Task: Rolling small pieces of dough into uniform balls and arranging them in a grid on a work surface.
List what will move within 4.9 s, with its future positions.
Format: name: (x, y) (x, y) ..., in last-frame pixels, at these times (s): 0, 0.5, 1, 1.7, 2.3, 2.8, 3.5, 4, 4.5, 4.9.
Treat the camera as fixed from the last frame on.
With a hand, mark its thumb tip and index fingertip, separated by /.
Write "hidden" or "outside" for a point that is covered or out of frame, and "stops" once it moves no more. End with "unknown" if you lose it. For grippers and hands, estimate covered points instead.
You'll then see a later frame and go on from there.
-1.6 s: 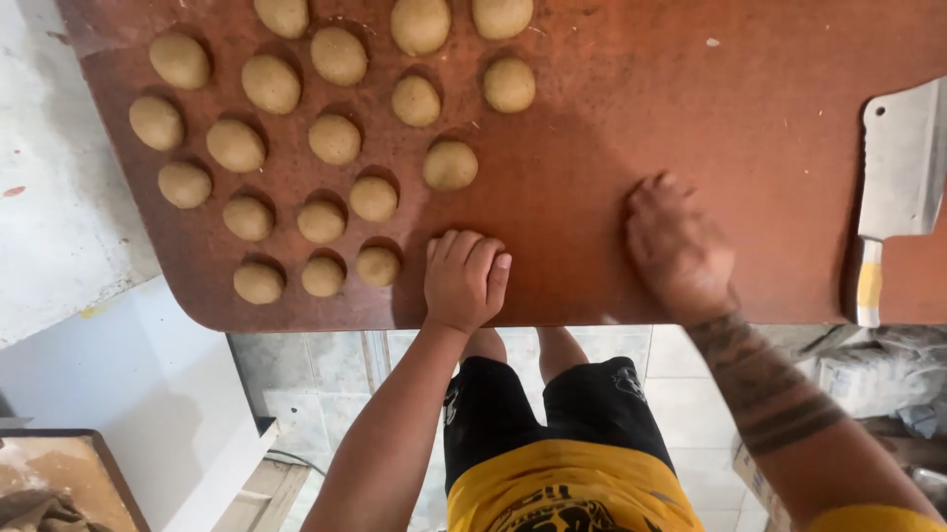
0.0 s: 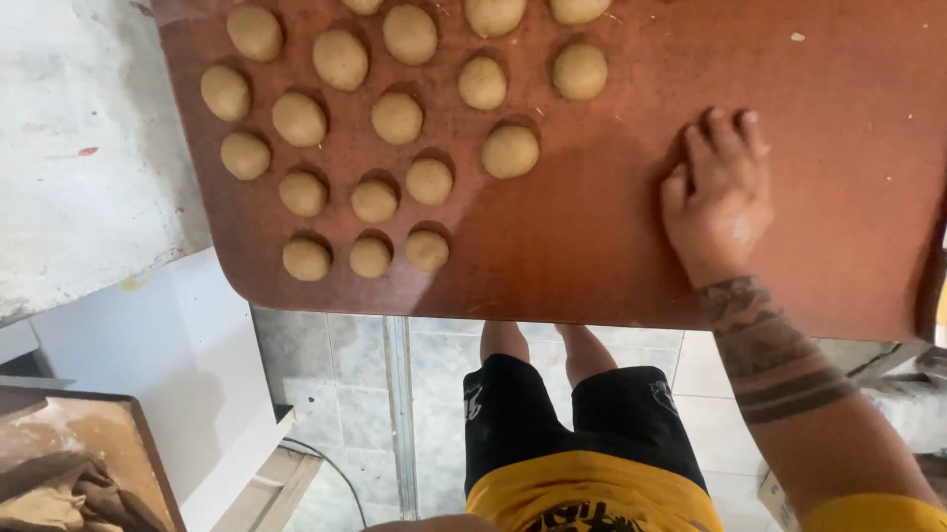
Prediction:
tan dough ball: hidden hidden (695, 258) hidden hidden hidden (687, 227) (725, 268) (691, 359) (699, 484)
right hand: (689, 175)/(689, 138) (677, 224)/(676, 203) (688, 241)/(688, 215) (665, 236)/(660, 209) (642, 219)/(650, 178) (684, 196)/(711, 150) (789, 200)/(799, 174) (747, 249)/(702, 244) (765, 320)/(662, 300) (752, 358)/(652, 325)

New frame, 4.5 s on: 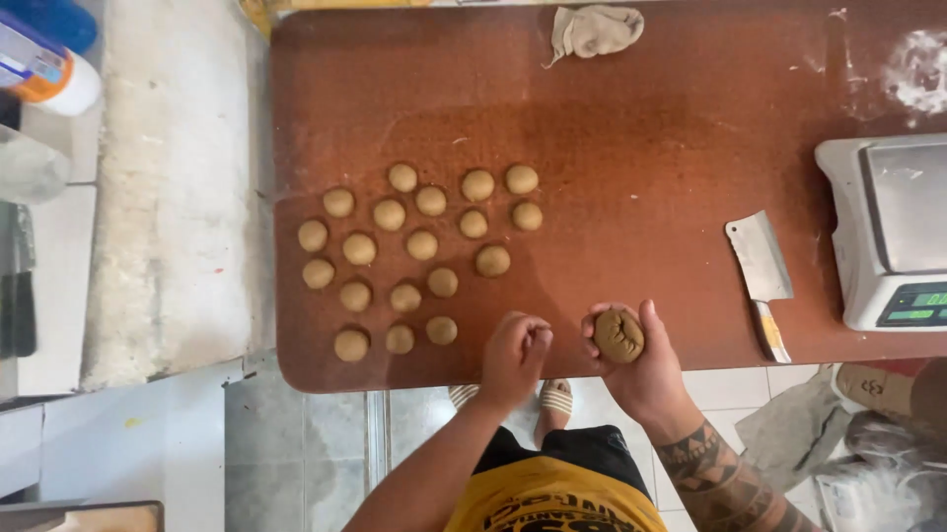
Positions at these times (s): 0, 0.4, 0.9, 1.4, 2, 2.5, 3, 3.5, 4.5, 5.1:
tan dough ball: (618, 335) (620, 348) (699, 285) (776, 244) (813, 231) (825, 215) (820, 219) (812, 232) (758, 295) (648, 321)
left hand: (547, 330)/(544, 327) (625, 358)/(628, 338) (717, 301)/(708, 287) (819, 283)/(783, 266) (835, 252)/(816, 228) (820, 228)/(823, 223) (825, 227)/(834, 216) (824, 245)/(810, 242) (751, 313)/(725, 299) (644, 314)/(628, 309)
right hand: (647, 304)/(595, 305) (635, 304)/(589, 303) (718, 233)/(648, 242) (805, 189)/(718, 214) (851, 168)/(747, 192) (877, 169)/(774, 194) (841, 177)/(761, 187) (821, 182)/(742, 201) (802, 272)/(728, 264) (700, 315)/(634, 270)

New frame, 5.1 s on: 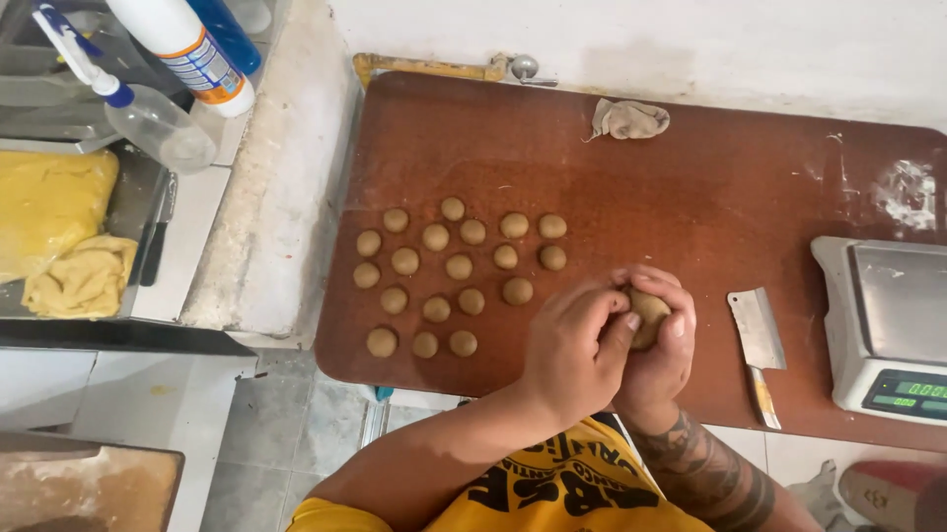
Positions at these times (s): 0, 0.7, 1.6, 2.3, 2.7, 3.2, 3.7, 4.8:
tan dough ball: (645, 316) (643, 296) (743, 286) (734, 296) (736, 292) (732, 289) (717, 304) (634, 317)
left hand: (643, 307)/(631, 303) (643, 300)/(635, 294) (741, 295)/(724, 276) (727, 293)/(725, 294) (737, 290)/(725, 290) (736, 297)/(729, 281) (722, 306)/(720, 298) (535, 348)/(527, 338)
right hand: (684, 319)/(639, 286) (675, 272)/(633, 264) (767, 266)/(725, 267) (750, 286)/(708, 283) (750, 280)/(709, 277) (743, 273)/(709, 268) (723, 283)/(690, 281) (617, 310)/(631, 311)

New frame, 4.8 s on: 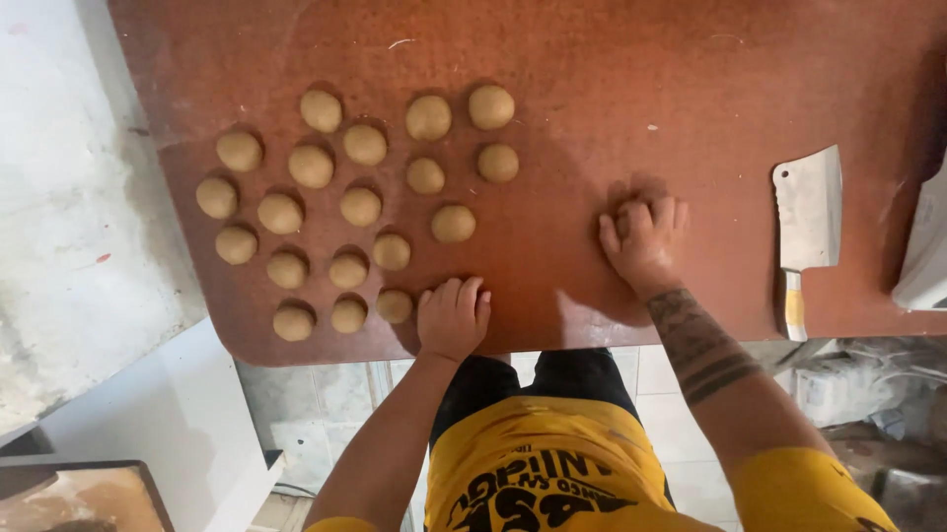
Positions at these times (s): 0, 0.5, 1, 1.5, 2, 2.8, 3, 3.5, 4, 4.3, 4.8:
tan dough ball: (626, 225) (624, 199) (588, 236) hidden hidden hidden (596, 202) (577, 229) (588, 235) (586, 236) (512, 214)
right hand: (603, 215)/(622, 215) (603, 202)/(624, 197) (576, 228)/(588, 225) (579, 249)/(594, 239) (595, 236)/(608, 230) (583, 234)/(596, 222) (582, 201)/(599, 197) (566, 225)/(582, 219) (572, 233)/(586, 222) (566, 240)/(583, 230) (496, 217)/(511, 202)

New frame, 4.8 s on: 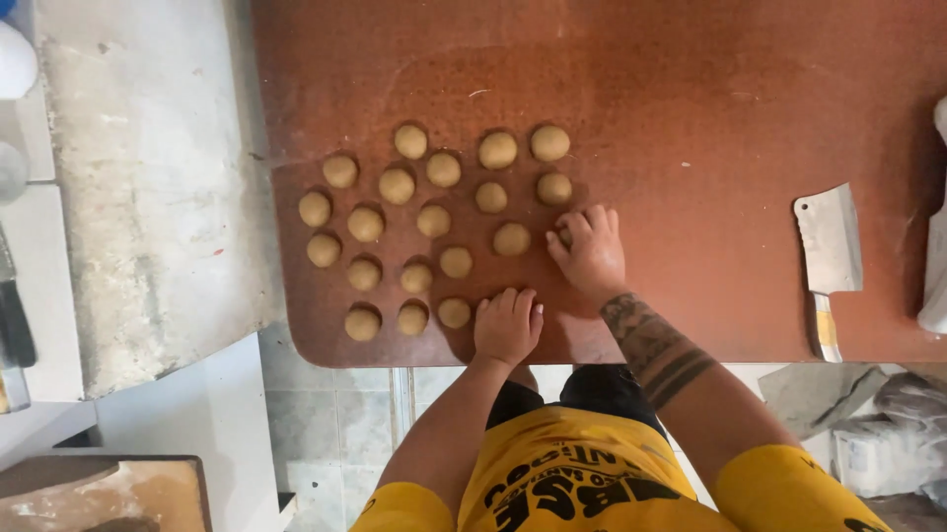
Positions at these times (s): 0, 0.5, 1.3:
left hand: (541, 305)/(533, 291) (542, 311)/(535, 296) (551, 312)/(537, 330)
right hand: (552, 239)/(565, 226) (654, 346)/(677, 331) (745, 328)/(741, 325)

